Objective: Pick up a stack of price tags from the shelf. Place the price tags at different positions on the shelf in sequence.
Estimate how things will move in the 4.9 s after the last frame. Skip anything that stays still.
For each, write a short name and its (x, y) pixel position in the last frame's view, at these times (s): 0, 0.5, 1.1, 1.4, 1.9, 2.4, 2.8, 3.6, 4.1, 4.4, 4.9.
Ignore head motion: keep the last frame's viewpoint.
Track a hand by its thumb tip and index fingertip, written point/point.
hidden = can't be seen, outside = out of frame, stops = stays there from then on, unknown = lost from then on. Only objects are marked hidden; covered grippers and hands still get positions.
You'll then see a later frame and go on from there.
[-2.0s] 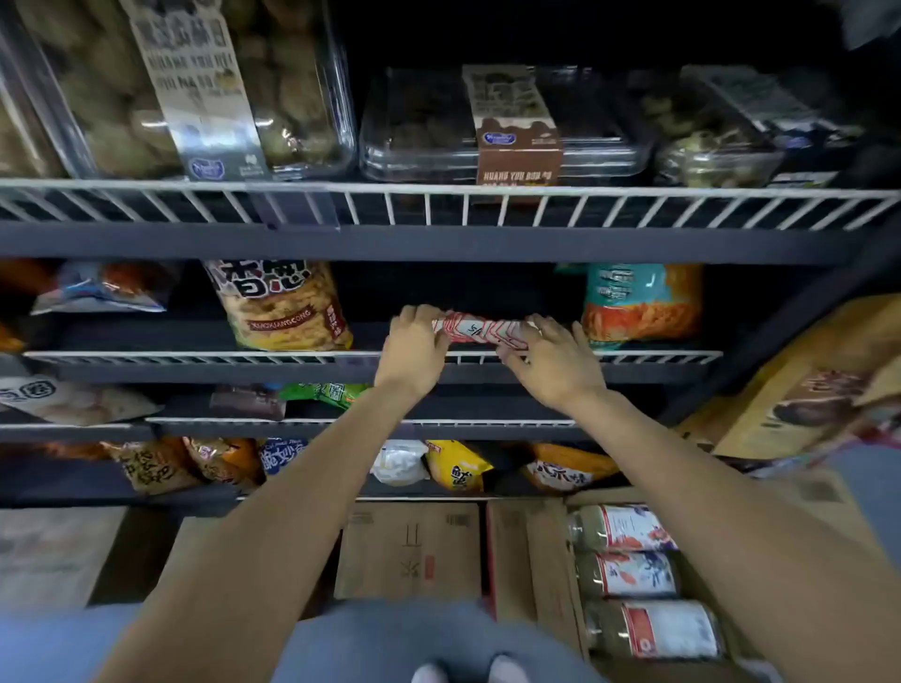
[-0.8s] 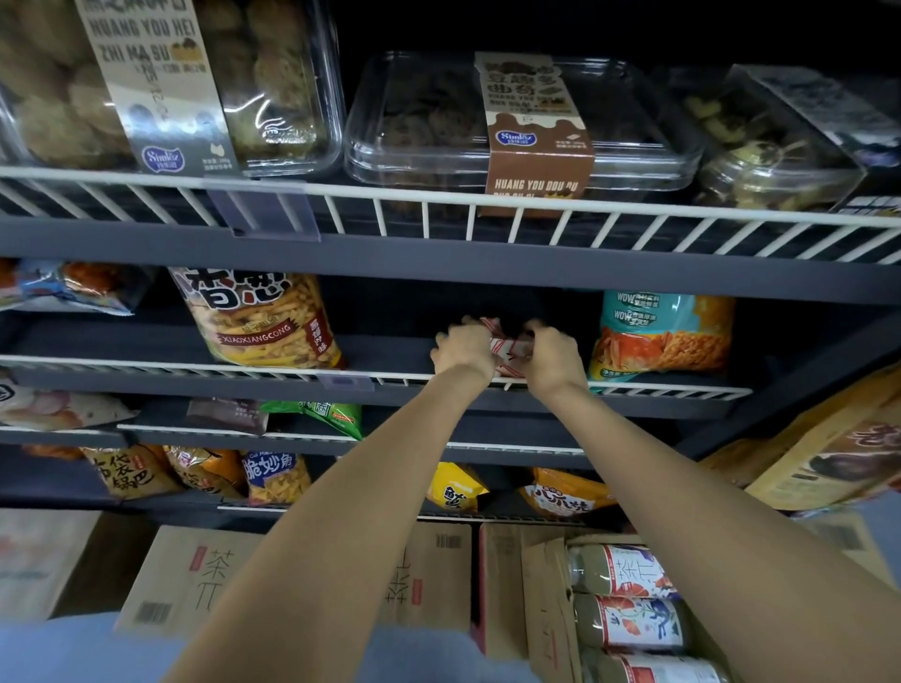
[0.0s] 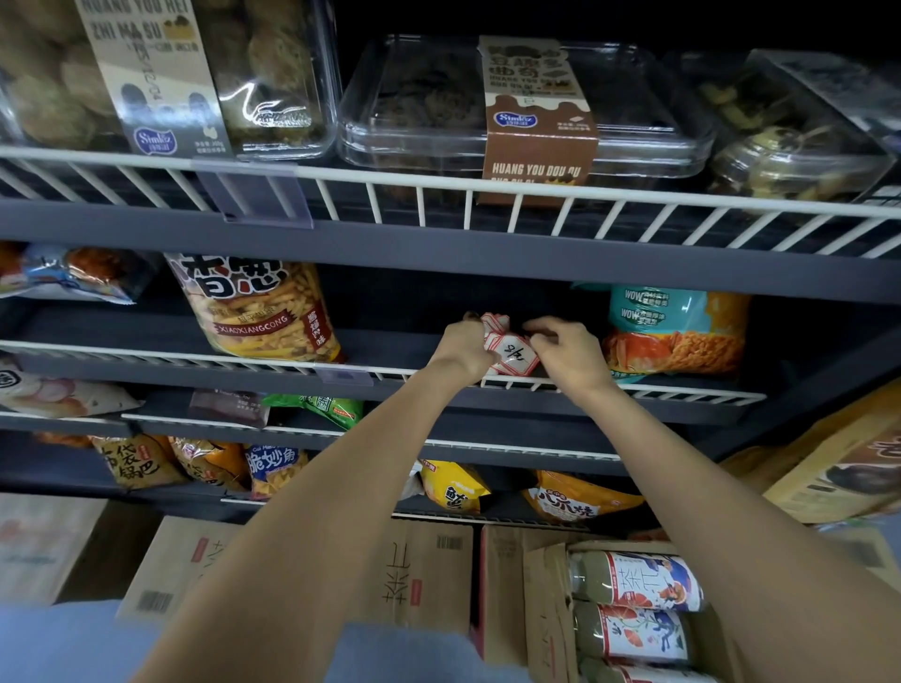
stack of red-bordered price tags: (508, 348) (503, 345) (491, 348) (494, 347) (488, 350) (471, 331) (129, 395) hidden hidden hidden hidden
left hand: (495, 353)/(480, 335) (489, 355)/(485, 338) (458, 350)/(453, 340) (468, 367)/(455, 357) (473, 346)/(485, 341) (458, 325)/(469, 324) (42, 374)/(84, 386) unknown
right hand: (534, 337)/(523, 322) (507, 365)/(513, 320) (502, 357)/(508, 324) (501, 356)/(511, 347) (493, 353)/(500, 338) (468, 340)/(477, 332) (126, 410)/(136, 379) unknown

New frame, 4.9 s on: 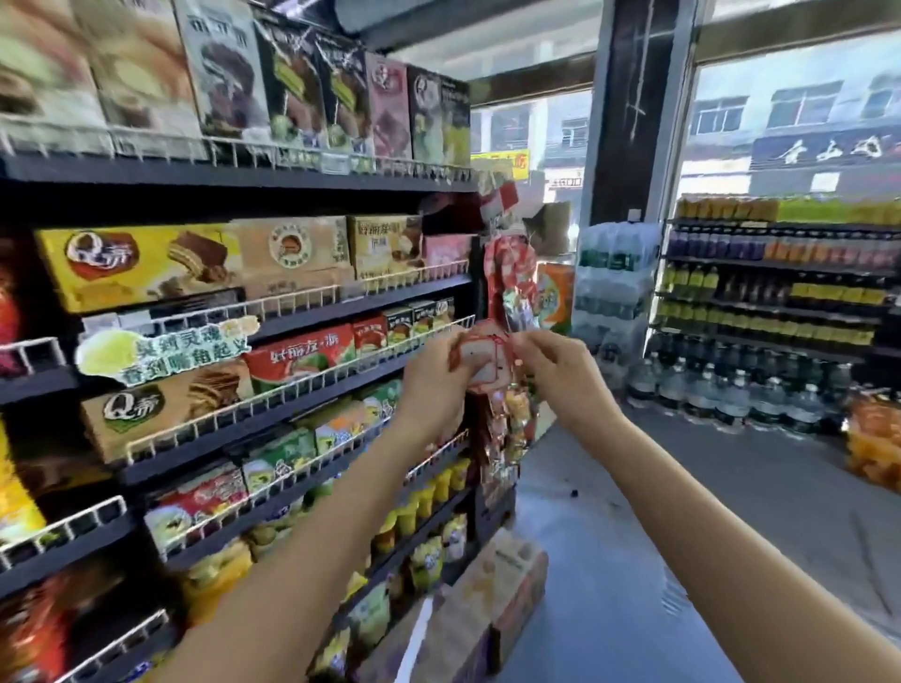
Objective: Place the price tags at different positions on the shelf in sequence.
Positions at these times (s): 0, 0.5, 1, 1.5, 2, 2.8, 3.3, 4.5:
stack of red-bordered price tags: (487, 358) (422, 259) (357, 224) (333, 197) stops
price tag marked 8: hidden hidden hidden (354, 189) (353, 154) (347, 144) (341, 145) (341, 163)
left hand: (501, 341)/(481, 360) (422, 256)/(415, 248) (353, 219)/(344, 209) (333, 190)/(323, 184) (340, 181)/(326, 157) (337, 188)/(342, 161) (336, 189)/(332, 165) (337, 190)/(332, 160)
right hand: (507, 337)/(499, 357) (436, 249)/(441, 255) (374, 206)/(380, 214) (357, 187)/(357, 177) (360, 147)/(359, 145) (351, 133)/(353, 135) (349, 137)/(345, 137) (347, 152)/(344, 150)

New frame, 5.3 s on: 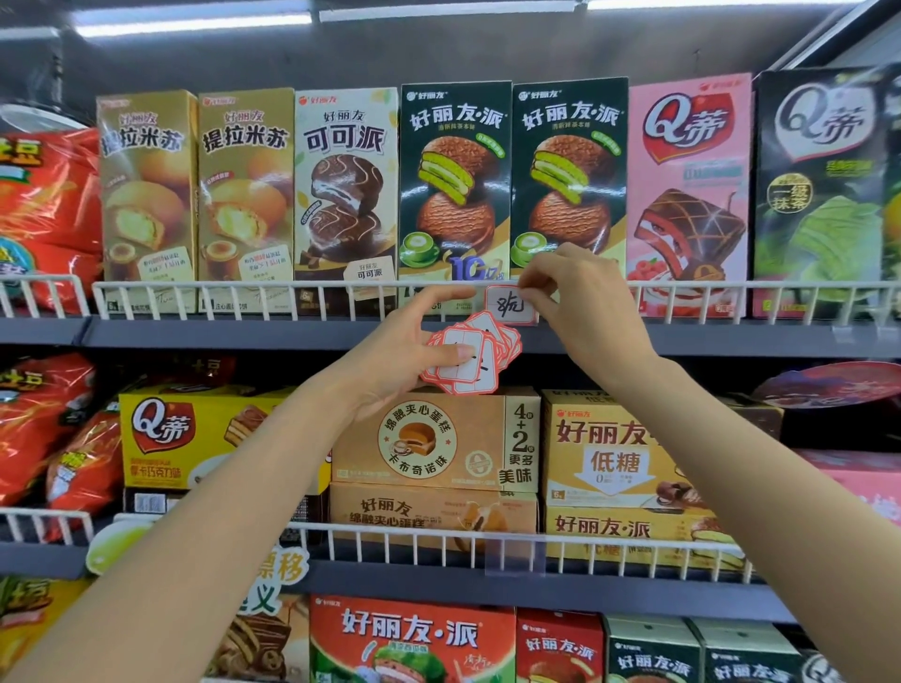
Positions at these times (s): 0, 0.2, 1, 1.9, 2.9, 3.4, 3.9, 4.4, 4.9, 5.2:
stack of red-bordered price tags: (473, 355) (471, 356) (478, 348) outside outside outside outside outside outside outside
left hand: (473, 356)/(480, 294) (473, 356)/(481, 290) (476, 349)/(477, 285) outside outside outside outside outside outside outside
right hand: (526, 282)/(523, 283) (522, 284)/(519, 279) (535, 297)/(528, 282) outside outside outside outside outside outside outside

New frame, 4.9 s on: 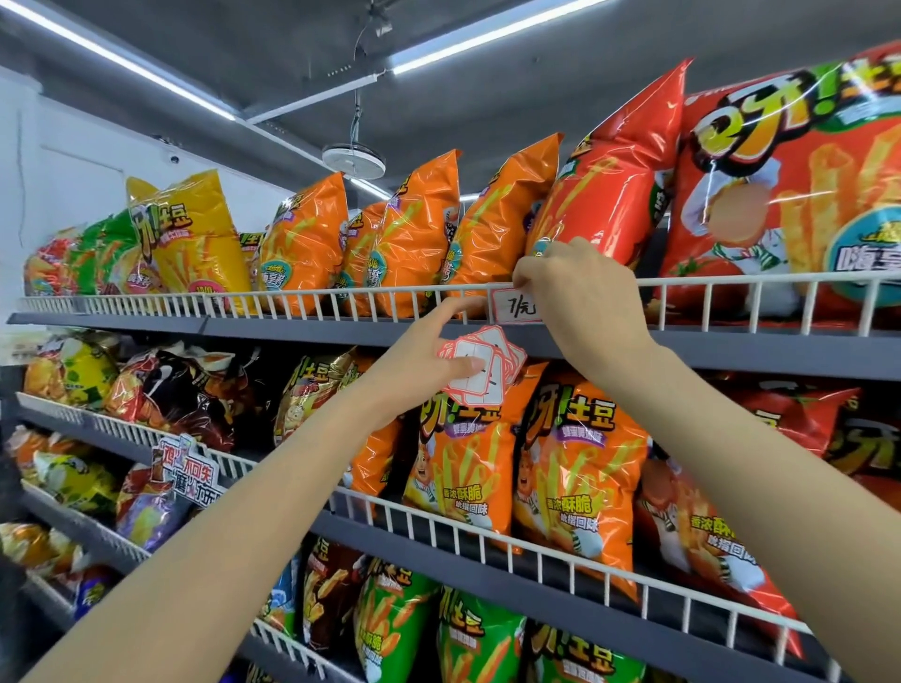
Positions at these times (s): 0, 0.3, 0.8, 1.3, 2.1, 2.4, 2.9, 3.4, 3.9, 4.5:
stack of red-bordered price tags: (481, 366) (481, 366) (480, 362) (481, 362) (492, 357) (489, 353) (478, 342) (289, 402) outside outside
price tag marked 7: (518, 306) (515, 307) (515, 306) (520, 306) (518, 307) (518, 305) (523, 304) (500, 311) hidden hidden
left hand: (487, 363)/(489, 295) (487, 361)/(486, 292) (485, 360)/(486, 296) (484, 360)/(489, 295) (491, 353)/(488, 286) (488, 347)/(489, 286) (478, 336)/(473, 297) (287, 397)/(294, 372) outside outside
right hand: (532, 291)/(524, 265) (528, 304)/(524, 267) (535, 286)/(514, 274) (530, 273)/(507, 271) (534, 303)/(513, 267) (547, 310)/(517, 266) (547, 316)/(522, 283) (328, 371)/(322, 376) outside outside

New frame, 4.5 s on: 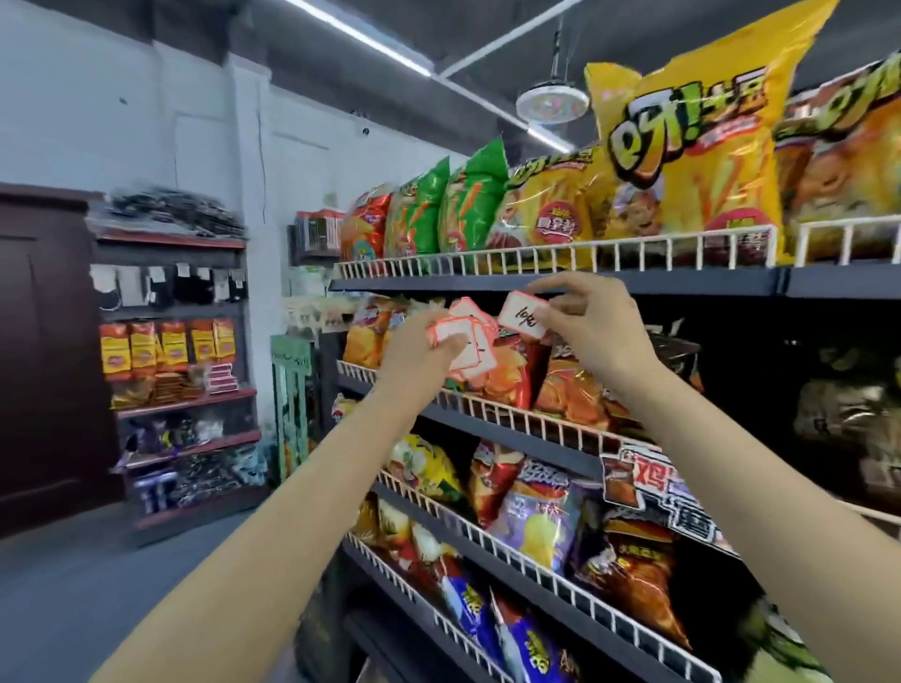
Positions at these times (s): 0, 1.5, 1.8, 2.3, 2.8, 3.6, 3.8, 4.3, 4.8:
stack of red-bordered price tags: (466, 341) (431, 280) (433, 279) (418, 289) (416, 293) (418, 291) (415, 282) (406, 288) (414, 349)
price tag marked 10: (525, 314) (450, 248) (450, 248) (444, 242) (448, 263) (450, 266) (449, 266) (439, 267) (439, 268)
left hand: (463, 329)/(450, 304) (425, 278)/(434, 261) (428, 278)/(434, 259) (417, 287)/(422, 261) (413, 292)/(421, 263) (416, 289)/(425, 260) (414, 279)/(416, 261) (405, 285)/(407, 270) (412, 342)/(418, 329)
right hand: (534, 307)/(524, 289) (440, 240)/(440, 239) (440, 239)/(440, 238) (436, 232)/(434, 231) (435, 250)/(439, 249) (440, 254)/(441, 248) (441, 255)/(442, 250) (429, 266)/(429, 254) (424, 340)/(422, 335)

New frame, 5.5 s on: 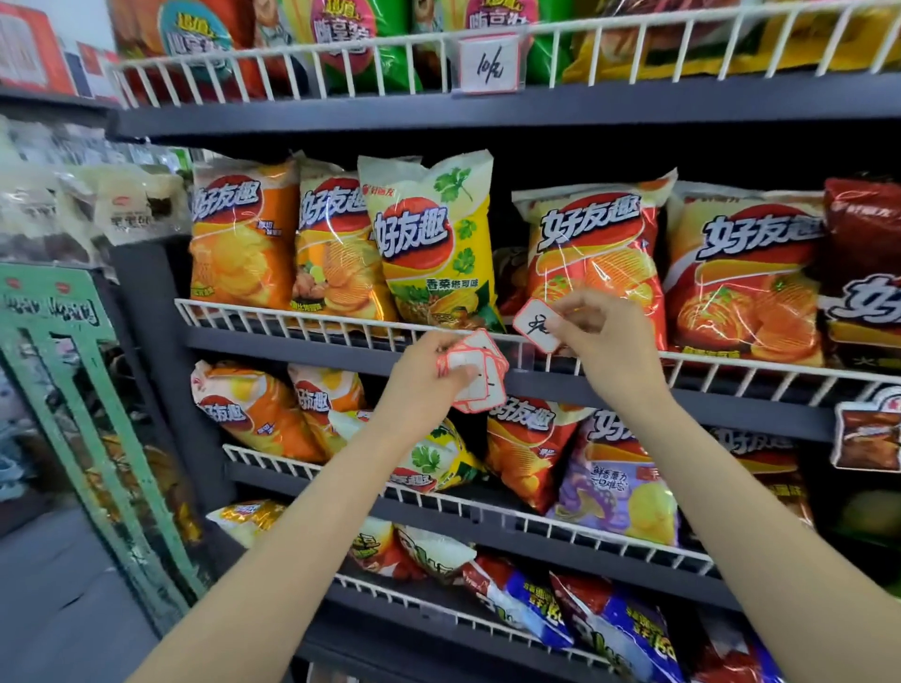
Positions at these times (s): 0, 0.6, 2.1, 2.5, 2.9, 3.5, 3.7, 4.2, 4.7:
stack of red-bordered price tags: (474, 373) (485, 378) (456, 412) (456, 412) (463, 405) (537, 386) (652, 397) outside outside
price tag marked 3: (539, 325) (533, 330) (508, 355) (506, 355) (507, 353) (512, 355) (513, 356) (513, 356) hidden
left hand: (474, 367)/(471, 338) (486, 371)/(496, 334) (462, 406)/(480, 350) (464, 406)/(477, 344) (467, 399)/(475, 341) (536, 379)/(545, 359) (663, 389)/(657, 358) outside outside
right hand: (548, 316)/(548, 314) (536, 317)/(539, 321) (553, 372)/(528, 347) (539, 357)/(526, 345) (544, 368)/(529, 346) (568, 363)/(549, 359) (694, 381)/(685, 383) outside outside

